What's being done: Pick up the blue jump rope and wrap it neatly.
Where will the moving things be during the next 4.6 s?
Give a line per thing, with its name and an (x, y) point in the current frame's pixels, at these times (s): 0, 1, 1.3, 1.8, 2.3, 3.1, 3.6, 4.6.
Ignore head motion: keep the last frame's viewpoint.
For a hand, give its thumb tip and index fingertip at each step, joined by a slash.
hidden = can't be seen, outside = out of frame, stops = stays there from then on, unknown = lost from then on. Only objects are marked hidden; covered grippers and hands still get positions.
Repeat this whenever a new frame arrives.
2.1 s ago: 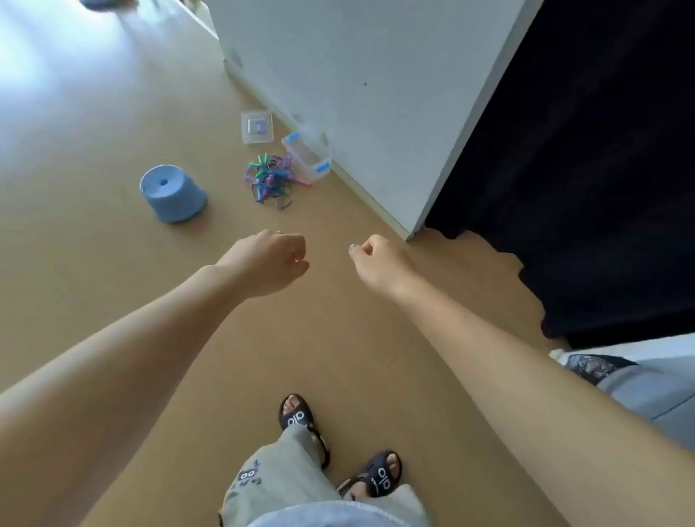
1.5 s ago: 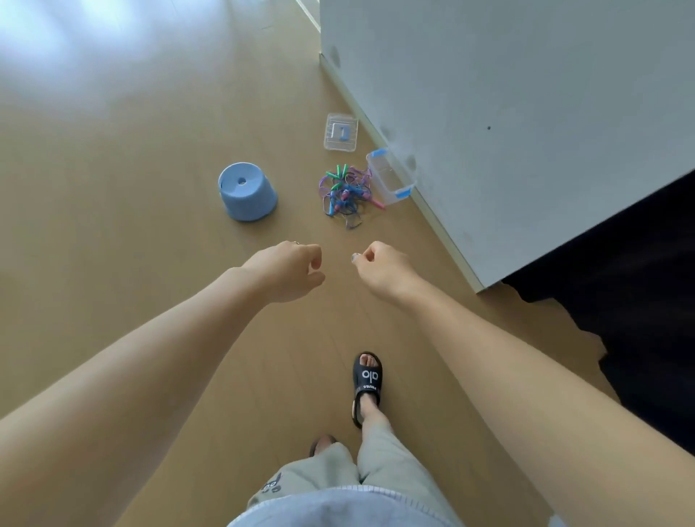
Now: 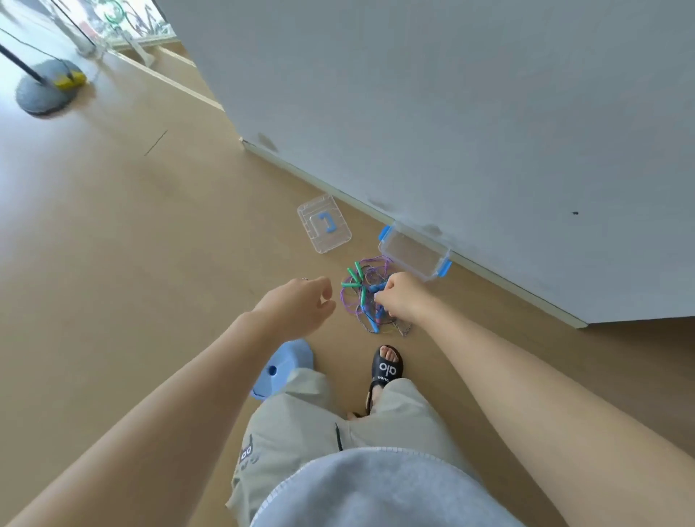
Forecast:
blue jump rope with green handles: (367, 289) (367, 289) (367, 289) (378, 292) (375, 288) (362, 266) (360, 267) (369, 261)
left hand: (331, 298)/(327, 297) (333, 218)/(344, 211) (345, 250)/(354, 244) (348, 279)/(357, 273) (348, 277)/(357, 271) (349, 244)/(343, 248) (345, 266)/(353, 260) (363, 242)/(349, 245)
right hand: (382, 296)/(386, 298) (370, 221)/(366, 228) (368, 263)/(369, 265) (362, 288)/(367, 285) (360, 285)/(363, 285) (355, 280)/(356, 278) (358, 252)/(356, 258) (369, 288)/(372, 292)

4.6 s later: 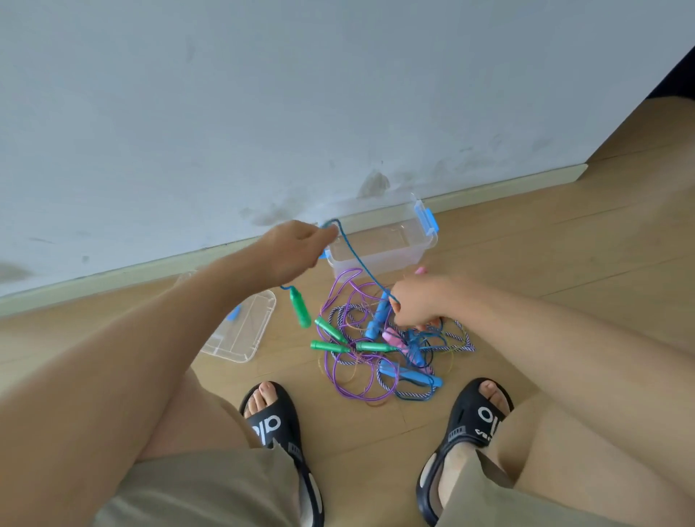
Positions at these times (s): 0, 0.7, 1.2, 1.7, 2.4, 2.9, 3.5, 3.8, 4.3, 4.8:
blue jump rope with green handles: (364, 267) (380, 298) (365, 287) (377, 290) (388, 216) (347, 249) (345, 262) (355, 233) (361, 228) (337, 219)
left hand: (335, 226)/(311, 257) (370, 288)/(372, 295) (359, 267)/(358, 276) (353, 253)/(352, 263) (321, 208)/(304, 214) (352, 199)/(375, 204) (345, 179)/(374, 197) (342, 187)/(348, 224) (361, 229)/(369, 223) (302, 212)/(293, 212)
right hand: (406, 317)/(413, 319) (383, 347)/(387, 338) (373, 329)/(373, 320) (375, 297)/(384, 292) (400, 212)/(411, 228) (343, 251)/(357, 252) (320, 260)/(330, 285) (342, 209)/(347, 228) (347, 178)/(340, 199) (452, 245)/(450, 232)

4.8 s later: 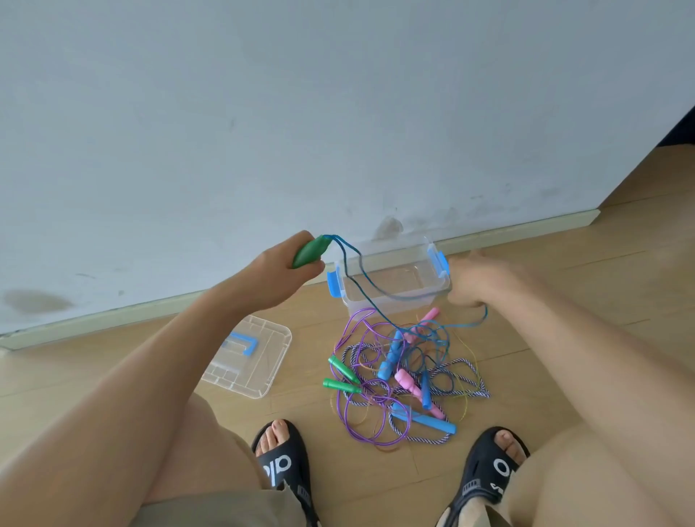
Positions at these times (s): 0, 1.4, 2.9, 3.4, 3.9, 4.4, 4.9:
blue jump rope with green handles: (353, 272) (354, 273) (348, 240) (323, 259) (303, 263) (329, 263) (338, 272)
left hand: (321, 262)/(314, 262) (346, 270)/(335, 272) (325, 228)/(315, 258) (294, 211)/(295, 229) (283, 223)/(284, 239) (321, 259)/(298, 272) (348, 272)/(321, 291)
right hand: (461, 293)/(460, 280) (378, 282)/(391, 292) (386, 264)/(393, 274) (400, 278)/(411, 298) (425, 332)/(411, 295) (375, 252)/(411, 270) (362, 242)/(353, 259)

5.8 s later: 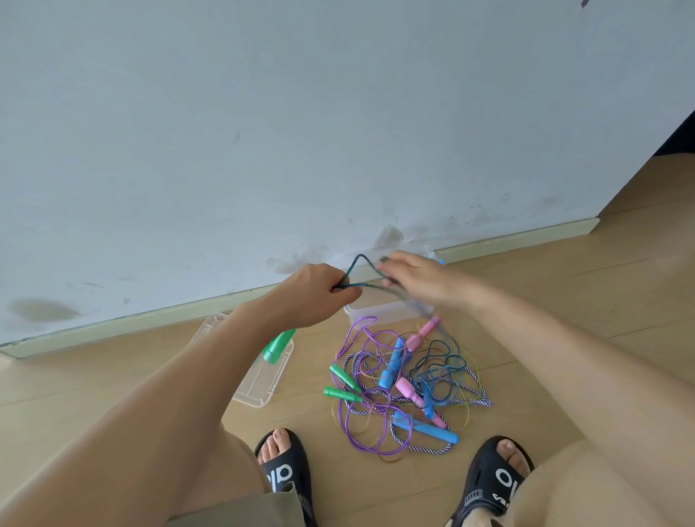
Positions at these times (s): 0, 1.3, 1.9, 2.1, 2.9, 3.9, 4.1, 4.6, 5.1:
blue jump rope with green handles: (350, 280) (364, 281) (361, 300) (373, 315) (371, 289) (381, 303) (380, 295) (375, 288) (354, 290)
left hand: (353, 286)/(327, 295) (349, 298)/(327, 303) (352, 305)/(340, 304) (379, 328)/(351, 307) (375, 297)/(365, 299) (363, 309)/(371, 284) (370, 303)/(373, 276) (360, 290)/(352, 287) (336, 290)/(331, 289)
right hand: (378, 261)/(382, 283) (388, 268)/(391, 279) (364, 307)/(380, 319) (373, 306)/(399, 320) (371, 267)/(376, 298) (366, 260)/(399, 283) (357, 256)/(378, 283) (375, 257)/(393, 296) (357, 283)/(392, 305)

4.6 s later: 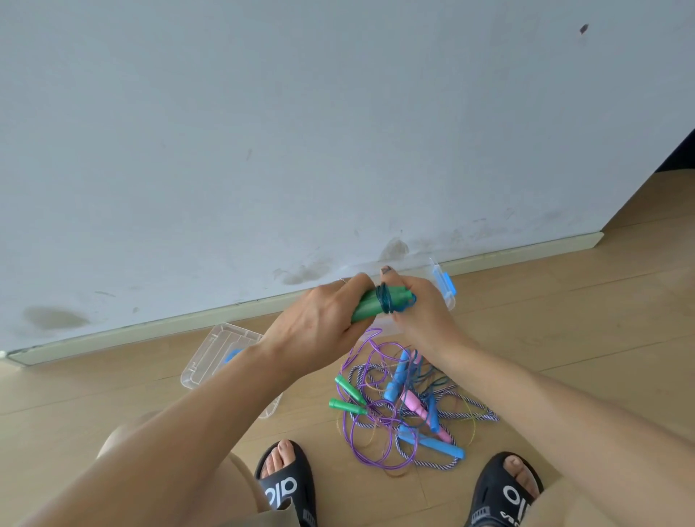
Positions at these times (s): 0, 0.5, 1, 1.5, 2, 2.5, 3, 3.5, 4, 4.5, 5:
blue jump rope with green handles: (382, 301) (362, 302) (395, 318) (370, 305) (373, 318) (391, 323) (374, 314) (376, 333) (362, 308) (343, 320) (384, 328)
left hand: (368, 303)/(361, 300) (343, 302)/(339, 301) (364, 324)/(372, 304) (351, 307)/(342, 307) (344, 313)/(350, 308) (370, 330)/(364, 318) (356, 319)/(348, 307) (358, 327)/(337, 325) (330, 309)/(327, 312) (312, 316)/(320, 313) (351, 322)/(355, 317)
right hand: (383, 270)/(400, 309) (365, 296)/(400, 318) (363, 284)/(388, 310) (380, 313)/(395, 334) (369, 284)/(412, 304) (362, 289)/(383, 313) (364, 297)/(378, 315) (363, 277)/(402, 294) (354, 324)/(368, 351) (343, 323)/(380, 342) (360, 308)/(396, 329)

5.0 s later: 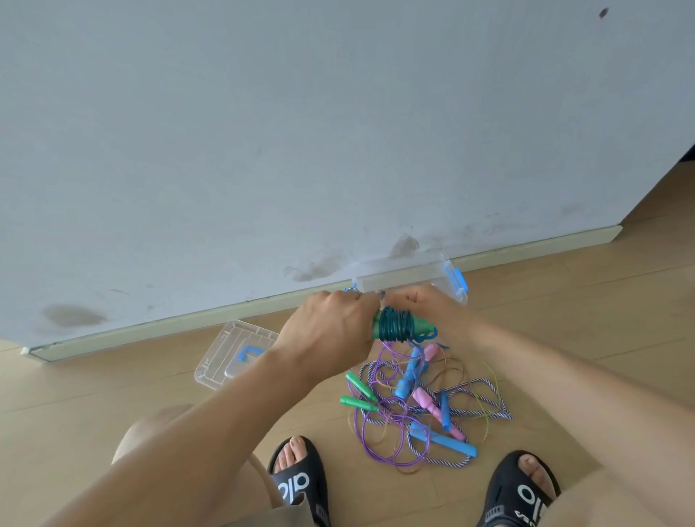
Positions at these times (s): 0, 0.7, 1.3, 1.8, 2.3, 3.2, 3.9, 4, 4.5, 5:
blue jump rope with green handles: (395, 325) (385, 317) (396, 331) (395, 344) (364, 305) (406, 343) (356, 308) (373, 323) (376, 312) (357, 322)
left hand: (362, 320)/(366, 314) (344, 315)/(351, 316) (364, 337)/(364, 318) (351, 353)/(352, 331) (334, 303)/(331, 304) (352, 339)/(359, 330) (326, 301)/(327, 305) (338, 308)/(342, 312) (351, 320)/(342, 316) (336, 308)/(337, 313)
right hand: (371, 305)/(408, 326) (360, 303)/(405, 320) (364, 279)/(382, 312) (357, 274)/(393, 312) (372, 318)/(387, 352) (367, 286)/(411, 302) (351, 316)/(399, 338) (361, 290)/(415, 307) (377, 317)/(390, 340) (359, 306)/(402, 328)

